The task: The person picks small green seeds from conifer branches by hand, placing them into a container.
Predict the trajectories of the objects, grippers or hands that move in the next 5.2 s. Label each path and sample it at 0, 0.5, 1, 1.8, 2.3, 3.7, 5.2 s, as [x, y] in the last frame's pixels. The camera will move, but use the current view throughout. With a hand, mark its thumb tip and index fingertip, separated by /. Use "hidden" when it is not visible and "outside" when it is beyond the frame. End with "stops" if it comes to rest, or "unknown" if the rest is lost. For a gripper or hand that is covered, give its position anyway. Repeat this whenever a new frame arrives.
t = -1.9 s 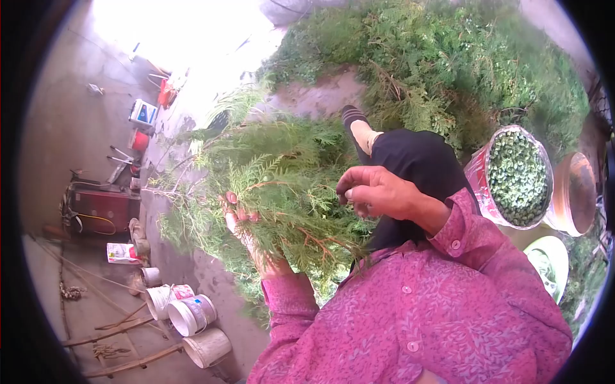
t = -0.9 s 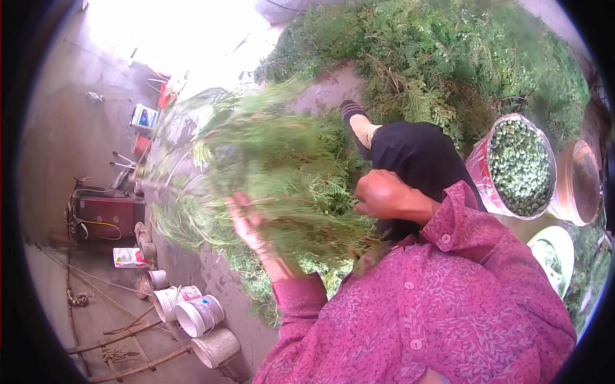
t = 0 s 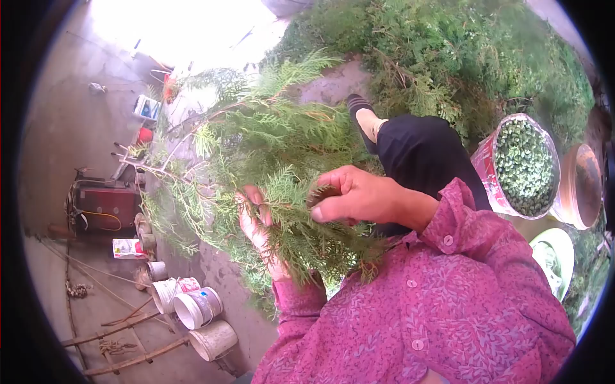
large conifer branch: [252, 180] [246, 188] [252, 174] [226, 202] [232, 234] [261, 233] hidden
left hand: [235, 192]/[255, 197] [222, 206]/[239, 207] [241, 200]/[262, 204] [244, 237]/[234, 232] [228, 229]/[235, 229] [231, 270]/[235, 269] [382, 137]/[378, 136]
right hand: [313, 209]/[307, 212] [324, 190]/[317, 192] [318, 219]/[322, 228] [530, 127]/[530, 125] [515, 157]/[517, 155] [501, 146]/[496, 142] [389, 130]/[392, 131]

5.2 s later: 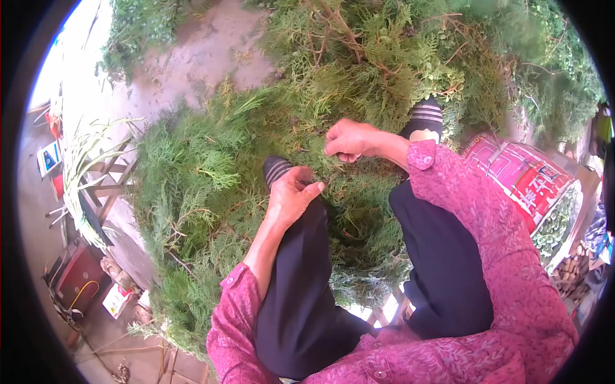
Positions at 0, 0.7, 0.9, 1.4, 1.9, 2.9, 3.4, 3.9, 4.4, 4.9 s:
small conifer sprig: [322, 171] [311, 146] [299, 148] [310, 151] [311, 148] [305, 143] [298, 139] [298, 141] [295, 139] [339, 182]
left hand: [320, 186]/[310, 174] [310, 161]/[315, 167] [291, 162]/[303, 172] [302, 164]/[320, 174] [315, 158]/[322, 164] [305, 154]/[312, 158] [305, 153]/[308, 165] [307, 157]/[310, 169] [303, 155]/[310, 169] [331, 197]/[328, 203]
right hand: [330, 153]/[335, 153] [327, 104]/[322, 104] [329, 118]/[325, 118] [322, 153]/[312, 143] [327, 141]/[322, 129] [318, 137]/[316, 142] [324, 140]/[324, 147] [326, 155]/[312, 147] [325, 117]/[328, 125] [325, 158]/[321, 165]

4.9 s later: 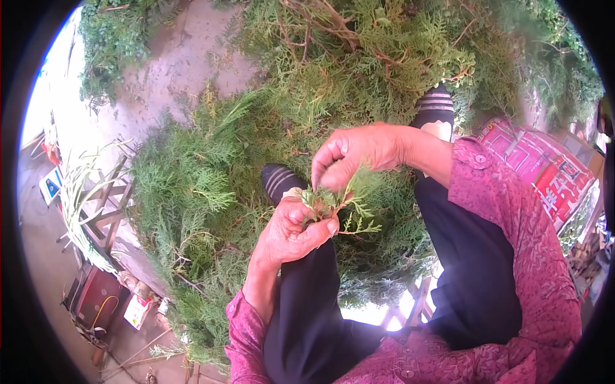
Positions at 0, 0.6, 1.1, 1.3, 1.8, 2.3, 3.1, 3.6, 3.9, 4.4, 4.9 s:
small conifer sprig: [341, 204] [370, 229] [360, 224] [361, 226] hidden hidden hidden hidden hidden hidden hidden
forked conifer branch with thick stem: [356, 52] [356, 52] [356, 52] [356, 52] [356, 52] [356, 52] [356, 52] [356, 52] [343, 71] [340, 67] [338, 62]
handful of small green seeds: hidden hidden [339, 186] hidden hidden hidden hidden hidden [389, 148] [386, 143] [473, 223]
left hand: [334, 223]/[331, 229] [350, 239]/[343, 246] [343, 231]/[319, 242] [345, 237]/[325, 246] [258, 160]/[248, 150] [251, 148]/[244, 142] [334, 150]/[325, 139] [340, 142]/[336, 135] [314, 161]/[309, 159] [326, 150]/[315, 133] [355, 143]/[344, 128]
right hand: [322, 181]/[319, 185] [323, 148]/[316, 146] [327, 216]/[336, 206] [320, 191]/[332, 189] [332, 176]/[336, 178] [330, 175]/[338, 179] [358, 190]/[364, 192] [372, 181]/[379, 179] [378, 165]/[387, 162] [374, 160]/[385, 160] [381, 163]/[395, 165]

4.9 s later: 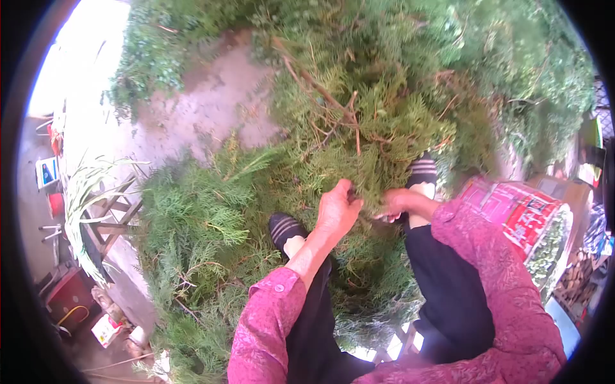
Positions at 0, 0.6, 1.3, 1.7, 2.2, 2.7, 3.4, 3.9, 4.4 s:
forked conifer branch with thick stem: [351, 134] outside outside outside outside outside outside outside outside
handful of small green seeds: [450, 256] [544, 341] hidden hidden hidden hidden hidden hidden hidden
left hand: [358, 199]/[349, 187] outside unknown
right hand: [375, 217]/[387, 220] [560, 328]/[553, 330] [572, 318]/[577, 308] outside outside outside outside outside outside

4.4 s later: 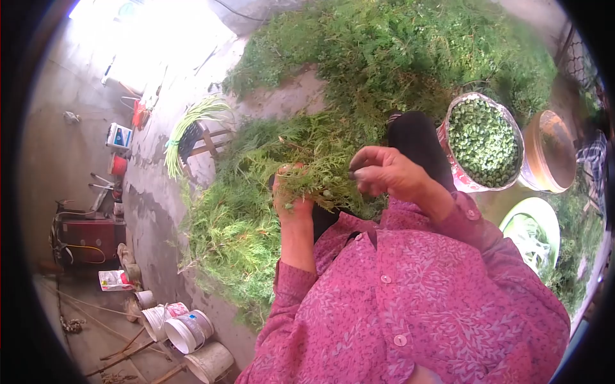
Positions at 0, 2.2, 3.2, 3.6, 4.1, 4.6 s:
forked conifer branch with thick stem: [315, 173] [307, 170] [301, 168] [304, 165] [311, 163] [298, 164]
handful of small green seeds: hidden hidden [362, 205] [484, 122] hidden hidden
left hand: [294, 172]/[298, 171] [287, 169]/[292, 169] [283, 162]/[291, 160] [278, 166]/[283, 160] [298, 160]/[305, 158] [276, 162]/[284, 157]
right hand: [361, 172]/[356, 167] [331, 199]/[331, 192] [356, 190]/[353, 202] [477, 123]/[475, 113] [344, 186]/[343, 167] [353, 199]/[348, 205]

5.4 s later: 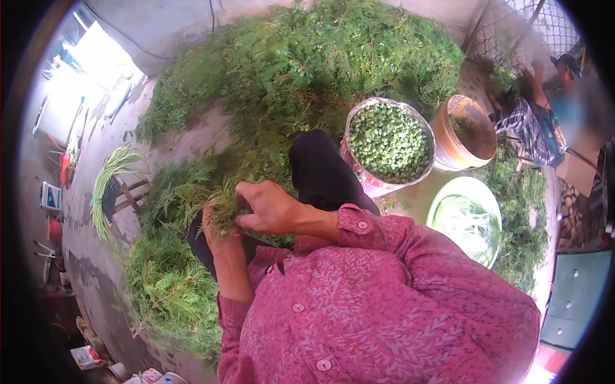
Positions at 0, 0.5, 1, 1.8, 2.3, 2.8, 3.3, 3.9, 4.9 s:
forked conifer branch with thick stem: [219, 200] [219, 204] [223, 198] [212, 198] [216, 198] [229, 194] [211, 200] [221, 221] [194, 225]
handful of small green seeds: hidden hidden hidden [256, 251] [263, 246] [270, 240] [233, 217] hidden hidden
left hand: [215, 200]/[221, 197] [199, 203]/[202, 198] [202, 196]/[206, 191] [192, 199]/[195, 196] [200, 201]/[204, 193] [212, 196]/[215, 190] [216, 199]/[222, 196] [204, 217]/[206, 221] [165, 257]/[151, 234]
right hand: [243, 218]/[246, 200] [333, 142]/[330, 143] [268, 219]/[262, 199] [257, 243]/[256, 248] [235, 231]/[226, 216] [261, 227]/[263, 243] [229, 228]/[227, 219] [360, 135]/[354, 127] [218, 162]/[209, 153]

